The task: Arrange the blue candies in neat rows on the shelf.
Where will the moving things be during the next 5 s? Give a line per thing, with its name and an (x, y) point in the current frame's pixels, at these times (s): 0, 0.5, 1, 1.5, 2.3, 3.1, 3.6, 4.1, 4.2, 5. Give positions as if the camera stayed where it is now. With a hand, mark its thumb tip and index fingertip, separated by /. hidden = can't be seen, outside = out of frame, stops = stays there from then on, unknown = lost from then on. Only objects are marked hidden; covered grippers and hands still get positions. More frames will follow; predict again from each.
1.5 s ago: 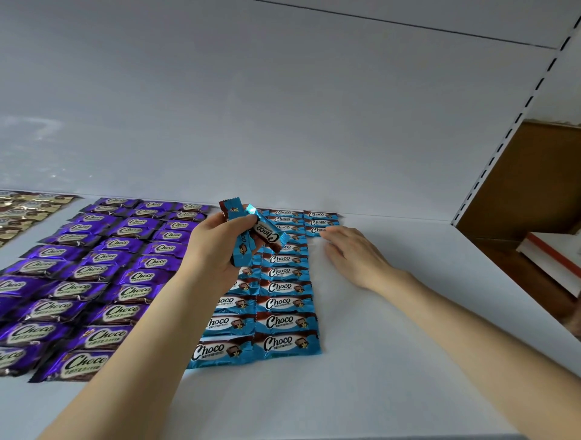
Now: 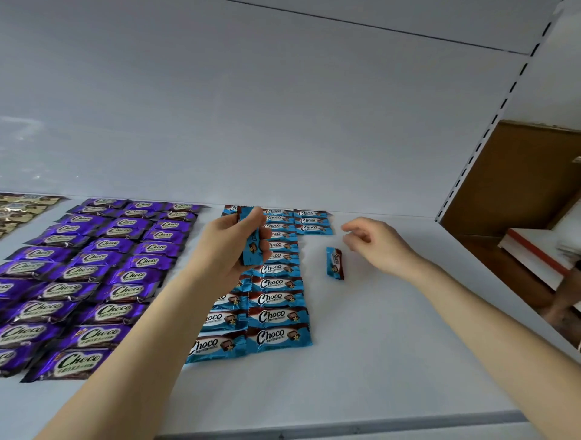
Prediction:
blue Choco candy bar: (335, 263) (322, 254) (314, 246) (312, 239) stops
blue Choco candy bar: (251, 238) (259, 240) (258, 238) (258, 239) (263, 228) (303, 240) (338, 267) (331, 260) (333, 259) (317, 248)
blue Choco candy bar: hidden (246, 221) (242, 220) (244, 221) (246, 224) (268, 228) (259, 233) (254, 233) stops
left hand: (264, 208)/(269, 219) (261, 218)/(266, 215) (258, 220)/(260, 217) (259, 221)/(260, 216) (267, 222)/(269, 216) (293, 238)/(294, 226) (272, 223)/(278, 220) (266, 224)/(274, 221) stops
right hand: (343, 237)/(339, 232) (335, 252)/(327, 243) (324, 246)/(319, 246) (322, 247)/(319, 245) (323, 243)/(320, 242) (312, 234)/(315, 227) (348, 264)/(343, 254) (340, 259)/(336, 246) (339, 261)/(336, 251) (324, 256)/(322, 247)

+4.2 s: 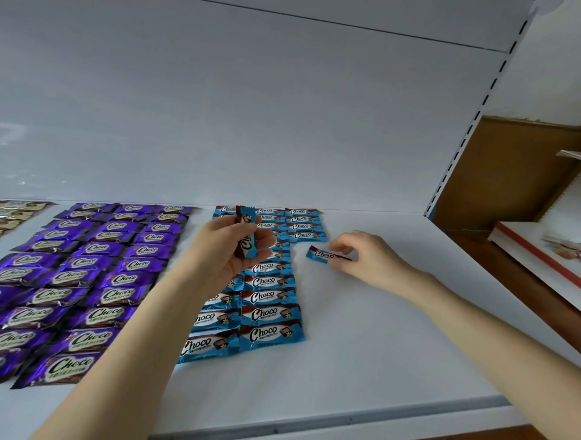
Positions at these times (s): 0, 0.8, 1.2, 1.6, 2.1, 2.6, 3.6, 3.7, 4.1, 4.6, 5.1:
blue Choco candy bar: (324, 256) (308, 245) stops
blue Choco candy bar: (246, 232) (244, 233) (244, 233) (244, 233) (253, 231) (254, 225) (310, 245) (323, 252) (321, 265) (308, 257) (308, 256)
left hand: (256, 226)/(263, 220) (255, 225)/(262, 220) (254, 226)/(262, 220) (254, 225)/(262, 220) (259, 226)/(265, 220) (259, 224)/(261, 221) (278, 233)/(284, 239) (261, 226)/(269, 235) (268, 235)/(259, 215) (270, 236)/(262, 217) (270, 237)/(263, 220)
right hand: (331, 258)/(327, 249) (315, 254)/(313, 245) (314, 258)/(311, 255) (314, 257)/(309, 250) (320, 252)/(316, 242) (318, 254)/(321, 257) (312, 253)/(309, 233) (325, 259)/(321, 245) (329, 265)/(323, 261) (317, 257)/(310, 252) (320, 255)/(315, 254)

